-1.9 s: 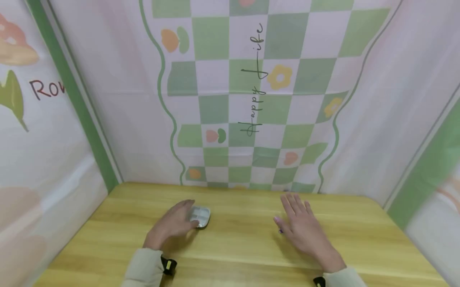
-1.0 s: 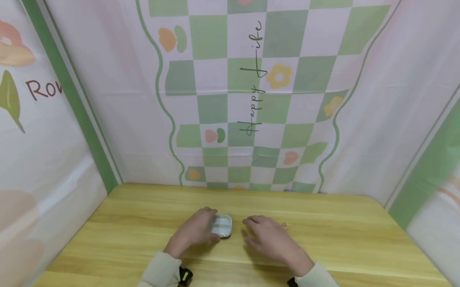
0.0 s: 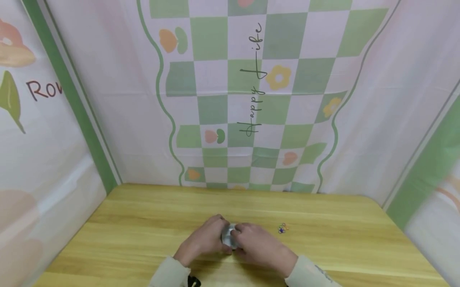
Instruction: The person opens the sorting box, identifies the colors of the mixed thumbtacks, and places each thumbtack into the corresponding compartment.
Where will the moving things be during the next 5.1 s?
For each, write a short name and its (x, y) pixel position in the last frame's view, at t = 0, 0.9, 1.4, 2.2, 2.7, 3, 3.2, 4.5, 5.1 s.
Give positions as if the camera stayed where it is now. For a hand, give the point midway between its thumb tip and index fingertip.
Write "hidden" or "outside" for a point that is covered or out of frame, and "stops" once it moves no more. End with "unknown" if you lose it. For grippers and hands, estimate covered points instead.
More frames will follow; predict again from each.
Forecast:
small four-compartment box with clear lid: (231, 236) (231, 235) (234, 235) (234, 235) (235, 235) (235, 234) (236, 232) (235, 221) (237, 219)
left hand: (241, 241) (242, 242) (242, 239) (239, 234) (238, 236) (241, 236) (241, 233) (238, 222) (240, 220)
right hand: (244, 245) (245, 241) (242, 219) (243, 210) (250, 205) (271, 207) (282, 216) (291, 232) (272, 215)

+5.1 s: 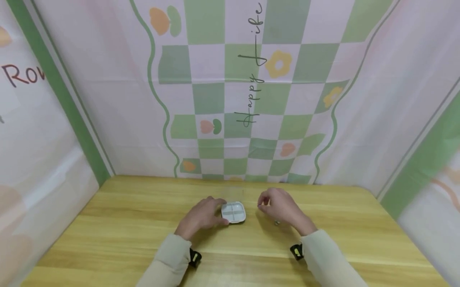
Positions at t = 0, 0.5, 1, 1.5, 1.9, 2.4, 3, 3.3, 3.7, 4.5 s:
right hand: (269, 207) (250, 205) (248, 205) (249, 205) (258, 204) (275, 210) (283, 219) (286, 216) (287, 218) (282, 217)

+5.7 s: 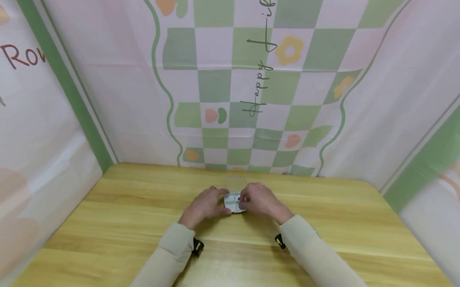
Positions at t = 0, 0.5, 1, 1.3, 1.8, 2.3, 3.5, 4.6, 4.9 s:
right hand: (250, 205) (251, 205) (259, 202) (267, 203) (285, 211) (293, 213) (268, 204) (257, 204) (255, 205)

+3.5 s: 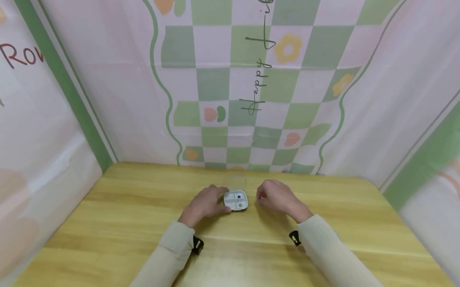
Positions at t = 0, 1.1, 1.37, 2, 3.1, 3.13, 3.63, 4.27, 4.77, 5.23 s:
right hand: (268, 202) (256, 203) (255, 204) (253, 204) (271, 198) (272, 198) (282, 202) (288, 207) (284, 204) (263, 200)

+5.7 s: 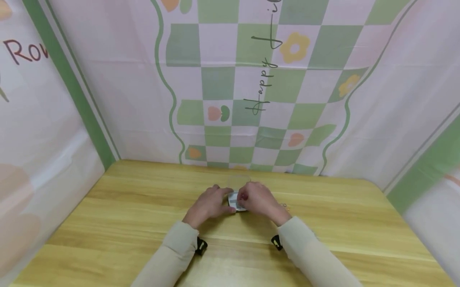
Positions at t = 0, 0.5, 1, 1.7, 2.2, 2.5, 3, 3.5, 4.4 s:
right hand: (248, 202) (248, 203) (265, 199) (290, 205) (292, 204) (282, 198) (256, 200) (248, 204) (278, 203)

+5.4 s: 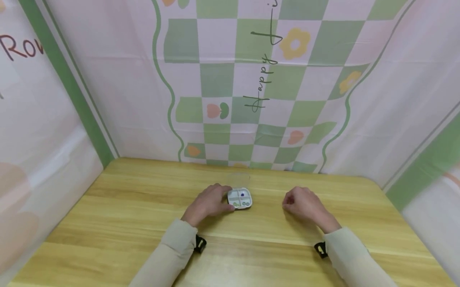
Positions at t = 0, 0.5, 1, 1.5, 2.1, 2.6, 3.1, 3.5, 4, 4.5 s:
pale orange thumbtack: (284, 206) (263, 198) (241, 193) (235, 193) hidden hidden hidden hidden hidden hidden
pale orange thumbtack: (285, 203) (285, 203) (285, 203) (285, 203) hidden hidden (285, 202) (285, 204) (285, 203) (263, 198)
right hand: (293, 207) (272, 198) (250, 194) (245, 193) (264, 194) (283, 198) (295, 203) (297, 206) (294, 204) (273, 198)

